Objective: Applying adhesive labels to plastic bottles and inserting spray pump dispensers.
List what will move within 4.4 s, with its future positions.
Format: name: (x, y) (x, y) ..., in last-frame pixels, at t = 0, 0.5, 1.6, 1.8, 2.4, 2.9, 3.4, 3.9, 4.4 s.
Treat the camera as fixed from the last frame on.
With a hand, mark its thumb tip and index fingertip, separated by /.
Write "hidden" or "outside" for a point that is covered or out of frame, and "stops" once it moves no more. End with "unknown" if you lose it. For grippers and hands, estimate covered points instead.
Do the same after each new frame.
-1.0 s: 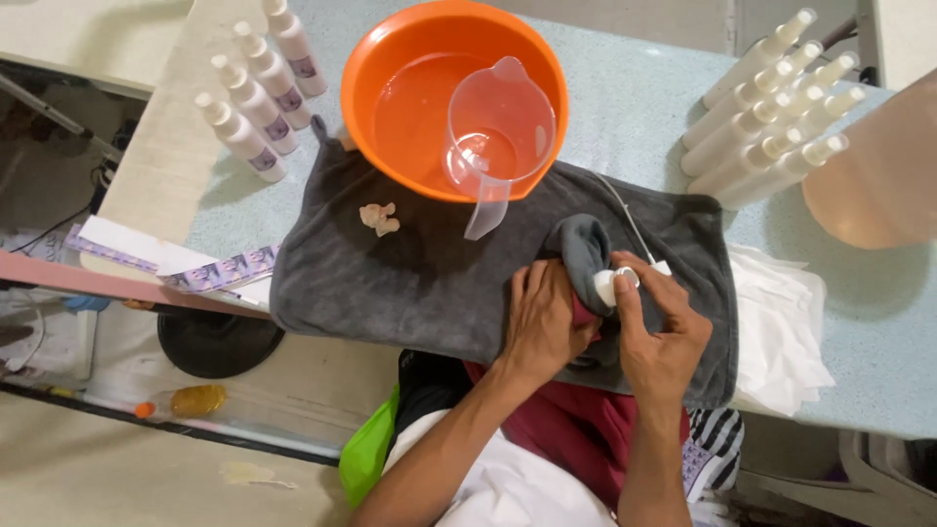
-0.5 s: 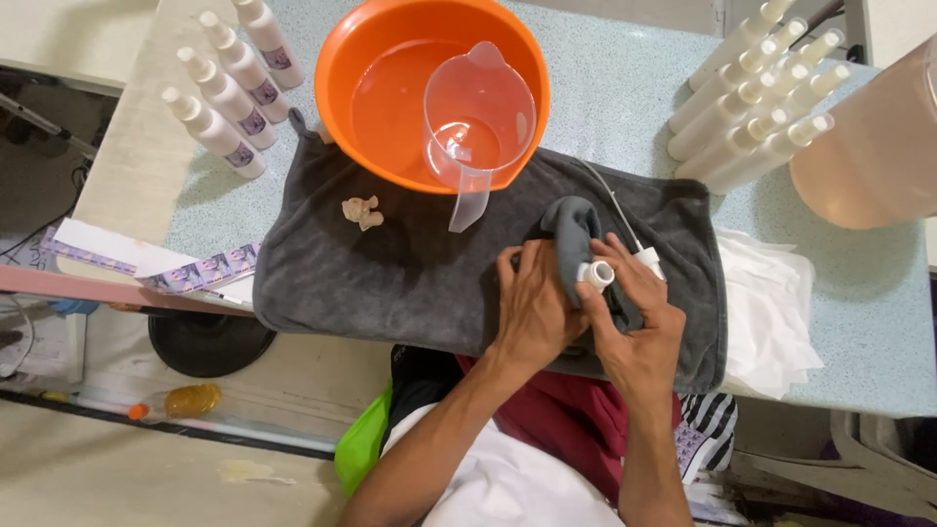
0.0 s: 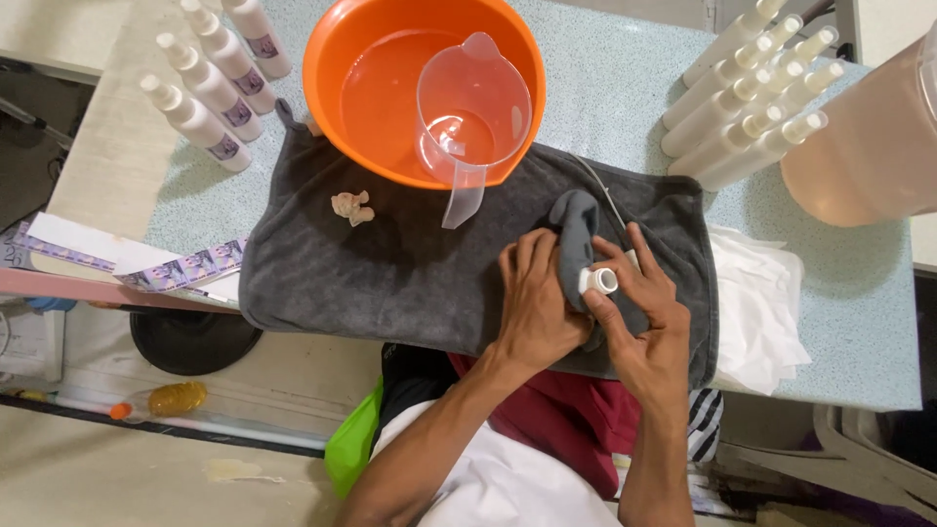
grey and pink cloth: (575, 249) (570, 252) (568, 256) (581, 255) (564, 258) (583, 254) (568, 262) (570, 264) (571, 305)
left hand: (581, 315)/(571, 271) (588, 306)/(569, 269) (568, 307)/(548, 274) (594, 317)/(579, 271) (568, 313)/(549, 280) (612, 307)/(584, 276) (576, 304)/(552, 279) (587, 316)/(569, 288) (587, 303)/(578, 293)
right hand: (584, 288)/(586, 265) (572, 291)/(578, 264) (594, 286)/(595, 259) (593, 291)/(595, 268) (586, 290)/(590, 269) (586, 299)/(588, 267) (571, 294)/(594, 257) (604, 277)/(590, 270) (674, 262)/(630, 247)

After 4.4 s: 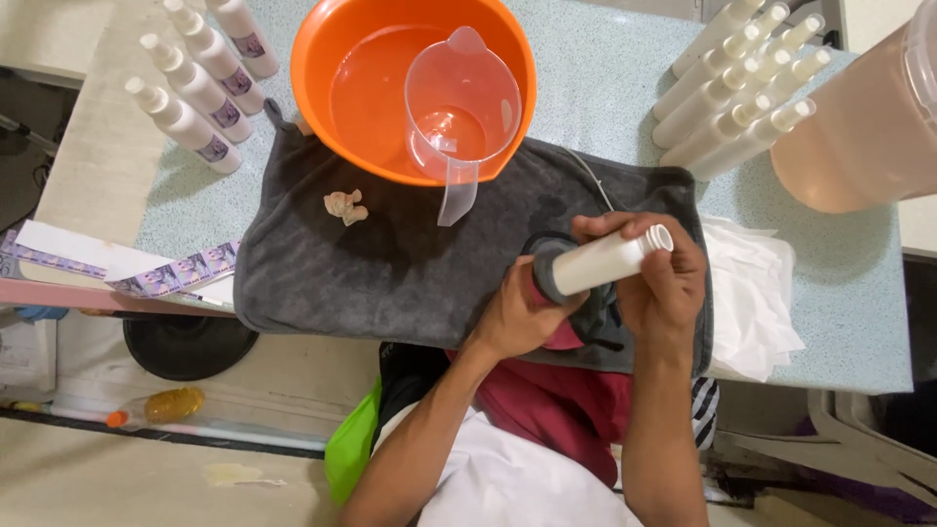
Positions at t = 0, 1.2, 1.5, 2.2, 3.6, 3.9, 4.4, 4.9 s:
white plastic bottle without cap: (600, 262) (620, 239) (674, 223) (617, 229) (619, 240) (601, 225) (608, 206) (608, 141)
left hand: (581, 295)/(572, 285) (546, 269)/(511, 231) (521, 282)/(523, 268) (537, 276)/(539, 258) (557, 237)/(546, 197) (552, 265)/(526, 206) (538, 292)/(540, 271) (489, 183)/(438, 171)
right hand: (666, 252)/(622, 238) (712, 198)/(644, 170) (780, 212)/(735, 174) (701, 198)/(658, 183) (720, 196)/(648, 176) (693, 196)/(629, 155) (609, 208)/(638, 154) (603, 140)/(647, 83)

